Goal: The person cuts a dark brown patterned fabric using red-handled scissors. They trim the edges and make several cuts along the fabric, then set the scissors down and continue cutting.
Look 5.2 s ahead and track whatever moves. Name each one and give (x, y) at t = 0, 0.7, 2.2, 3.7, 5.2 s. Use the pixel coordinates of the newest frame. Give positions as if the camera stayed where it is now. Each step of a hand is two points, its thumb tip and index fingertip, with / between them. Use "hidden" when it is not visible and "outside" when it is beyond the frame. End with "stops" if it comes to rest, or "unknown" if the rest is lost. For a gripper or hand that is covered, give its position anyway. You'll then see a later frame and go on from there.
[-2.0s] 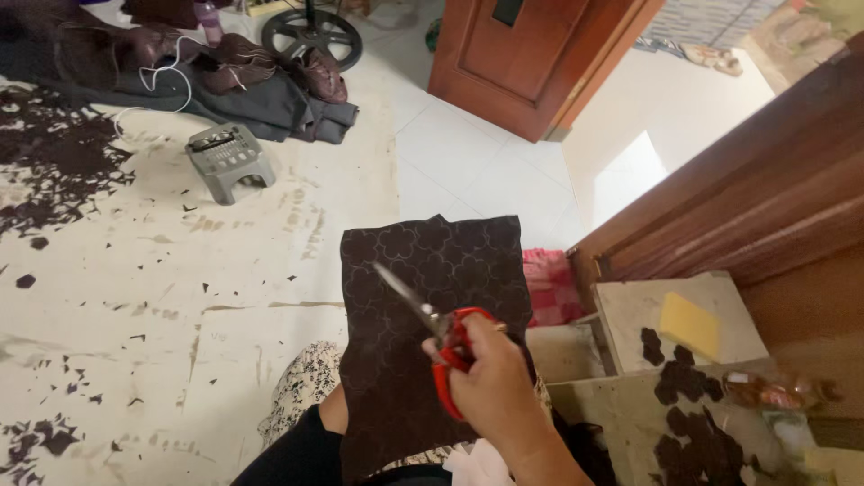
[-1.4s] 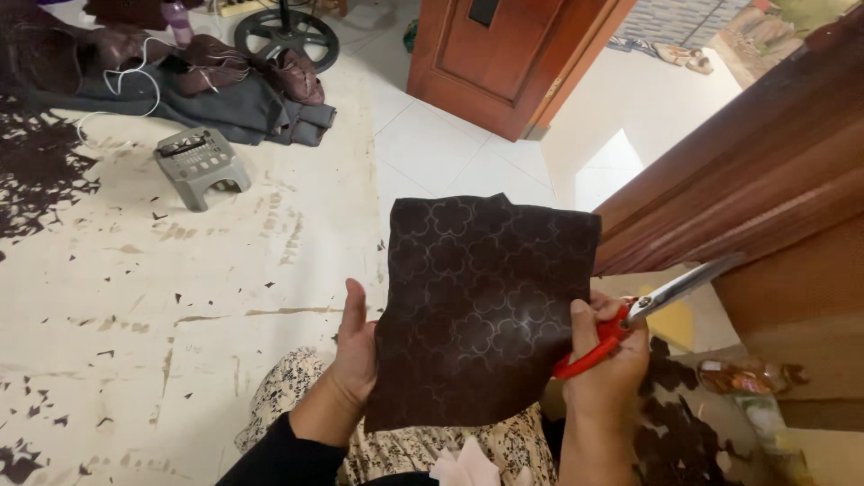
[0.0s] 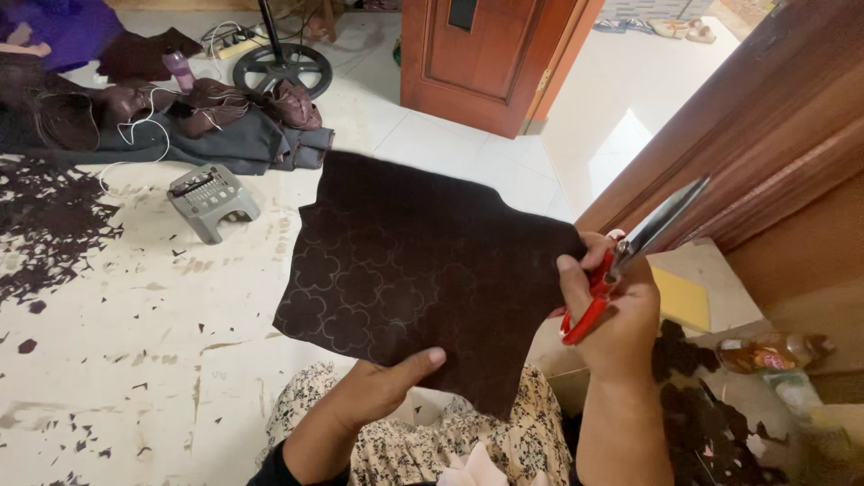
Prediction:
dark brown flower-patterned fabric: (425, 277) (378, 264) (388, 242) (393, 256) (397, 268)
red-handled scissors: (616, 259) (526, 354) (504, 372) (504, 364) (499, 352)
left hand: (431, 351)/(440, 337) (401, 322)/(414, 307) (437, 299)/(467, 289) (439, 299)/(455, 290) (446, 304)/(473, 306)
right hand: (568, 267)/(587, 269) (501, 367)/(503, 363) (485, 377)/(476, 361) (491, 365)/(477, 379) (496, 347)/(479, 382)

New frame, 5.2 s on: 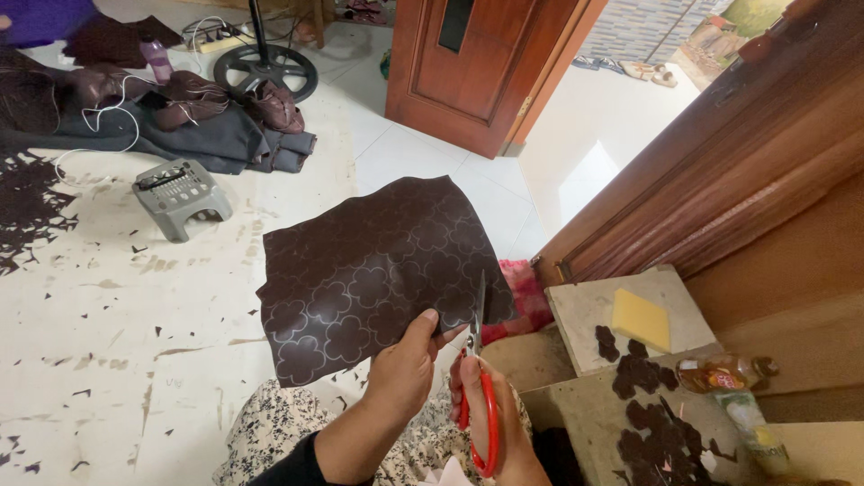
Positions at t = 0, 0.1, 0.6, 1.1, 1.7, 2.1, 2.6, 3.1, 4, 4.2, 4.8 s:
dark brown flower-patterned fabric: (381, 275) (379, 278) (377, 275) (372, 276) (378, 284) (373, 286) (381, 290) (396, 299) (412, 309) stops
red-handled scissors: (475, 362) (474, 359) (477, 366) (470, 382) (467, 385) (465, 386) (461, 386) (473, 385) (486, 385) stops
left hand: (427, 313)/(452, 316) (426, 312)/(450, 314) (419, 317)/(446, 319) (407, 326)/(429, 336) (408, 338)/(415, 369) (403, 340)/(410, 362) (406, 345)/(409, 374) (423, 349)/(435, 377) (443, 355)/(445, 386) (444, 359)/(457, 391) (449, 359)/(461, 392)
right hand: (473, 357)/(454, 391) (471, 354)/(453, 388) (471, 364)/(461, 397) (458, 387)/(457, 417) (459, 387)/(455, 417) (453, 392)/(451, 416) (451, 390)/(447, 417) (463, 391)/(454, 414) (481, 377)/(465, 413) (481, 376)/(466, 411) (482, 374)/(468, 418)

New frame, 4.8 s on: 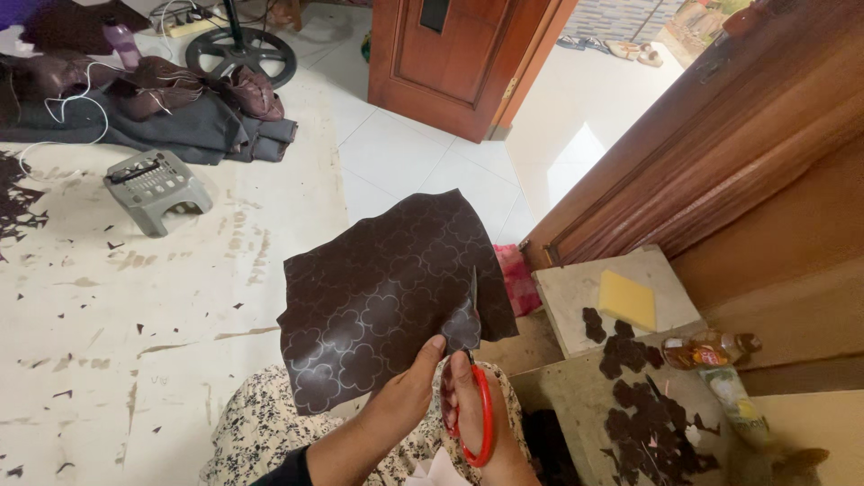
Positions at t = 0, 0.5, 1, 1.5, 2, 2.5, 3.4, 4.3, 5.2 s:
dark brown flower-patterned fabric: (394, 296) (396, 289) (396, 287) (399, 294) (395, 291) (410, 351) (396, 352) (377, 381) (381, 378)
red-handled scissors: (473, 359) (484, 357) (483, 357) (483, 357) (480, 357) (521, 390) (469, 410) (450, 443) (443, 448)
left hand: (433, 338)/(446, 372) (432, 344)/(431, 380) (427, 340)/(422, 373) (422, 348)/(406, 380) (424, 346)/(418, 360) (344, 298)/(396, 276) (369, 331)/(378, 313) (379, 363)/(390, 334) (369, 350)/(377, 327)
right hand: (467, 352)/(453, 397) (475, 351)/(466, 385) (472, 355)/(468, 390) (472, 359)/(469, 391) (469, 358)/(468, 394) (487, 418)/(490, 412) (451, 444)/(450, 439) (424, 447)/(434, 435) (426, 457)/(440, 438)

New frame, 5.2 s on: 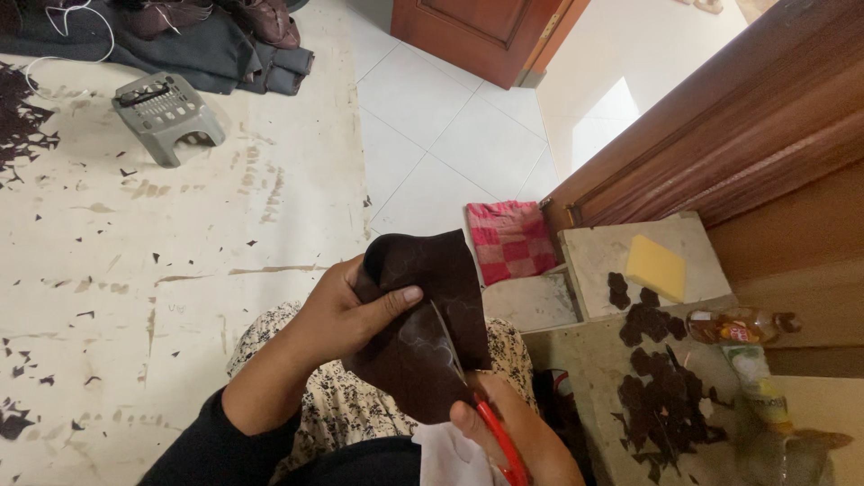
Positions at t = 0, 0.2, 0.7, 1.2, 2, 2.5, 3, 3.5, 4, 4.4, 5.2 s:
dark brown flower-patterned fabric: (424, 324) (424, 319) (412, 353) (412, 344) (411, 329) (414, 321) (413, 316) (415, 312) (410, 317) (411, 330) (413, 339)
red-handled scissors: (474, 394) (472, 386) (473, 394) (467, 384) (468, 375) stops
left hand: (414, 295)/(421, 272) (418, 293)/(424, 268) (420, 345)/(438, 297) (419, 330)/(426, 286) (420, 304)/(423, 284) (418, 295)/(419, 276) (402, 269)/(414, 268) (399, 265)/(404, 264) (404, 272)/(410, 265) (416, 288)/(422, 282) (417, 297)/(424, 291)
right hand: (460, 402)/(469, 384) (464, 400)/(471, 388) (472, 403)/(470, 402) (458, 397)/(458, 421) (458, 374)/(458, 407) (453, 366)/(459, 397) (447, 365)/(458, 398) (451, 373)/(468, 407) (451, 376)/(462, 406) (456, 371)/(457, 376) (458, 380)/(451, 385)

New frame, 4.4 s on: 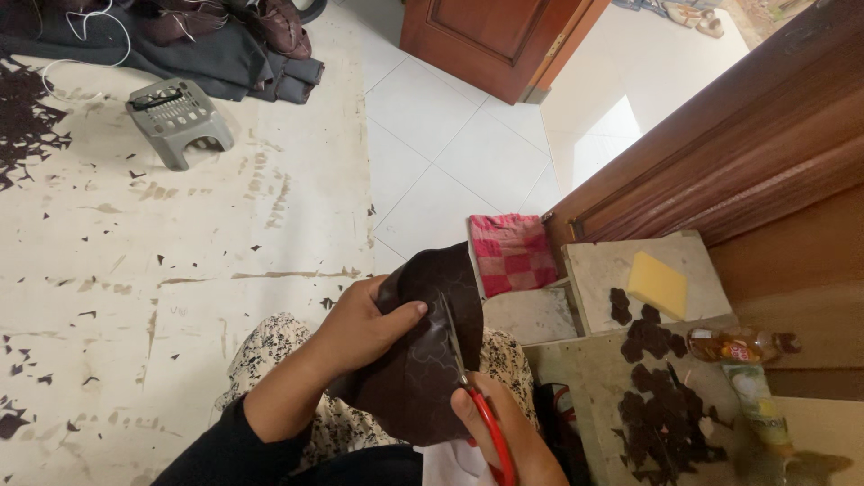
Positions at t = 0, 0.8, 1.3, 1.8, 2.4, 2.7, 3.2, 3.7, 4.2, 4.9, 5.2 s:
dark brown flower-patterned fabric: (416, 348) (418, 358) (421, 352) (420, 351) (418, 349) (421, 352) (423, 362) (432, 356) (431, 359) stops
left hand: (422, 308)/(428, 301) (423, 316)/(429, 310) (421, 311)/(427, 304) (420, 309)/(425, 307) (421, 310)/(427, 301) (424, 311)/(429, 304) (431, 323)/(436, 320) (437, 319)/(444, 315) (438, 320)/(447, 316) (430, 315)/(439, 314) (433, 316)/(441, 319)
right hand: (460, 390)/(460, 394) (461, 399)/(454, 403) (463, 393)/(462, 395) (464, 391)/(464, 421) (459, 387)/(461, 412) (459, 385)/(458, 414) (465, 385)/(462, 414) (465, 380)/(470, 409) (467, 375)/(472, 407) (466, 377)/(470, 404) (468, 382)/(465, 401)

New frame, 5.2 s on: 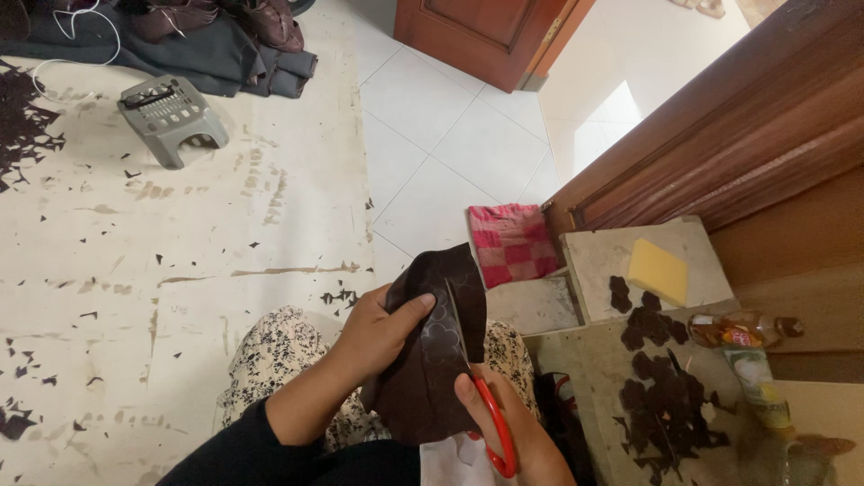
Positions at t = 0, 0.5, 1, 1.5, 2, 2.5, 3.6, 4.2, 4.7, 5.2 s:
dark brown flower-patterned fabric: (429, 347) (433, 339) (433, 336) (425, 340) (430, 334) (428, 347) (432, 358) (432, 351) (440, 361) (434, 360)
left hand: (428, 300)/(436, 303) (430, 298)/(439, 299) (429, 295)/(437, 294) (412, 281)/(419, 289) (410, 280)/(423, 287) (418, 292)/(420, 313) (422, 300)/(425, 320) (420, 292)/(424, 311) (433, 303)/(434, 318) (429, 301)/(433, 317)
right hand: (464, 367)/(462, 387) (461, 361)/(457, 392) (457, 361)/(458, 395) (452, 372)/(461, 403) (457, 367)/(461, 398) (452, 374)/(457, 377) (453, 376)/(460, 399) (463, 374)/(466, 373) (466, 374)/(467, 394) (455, 385)/(465, 395)

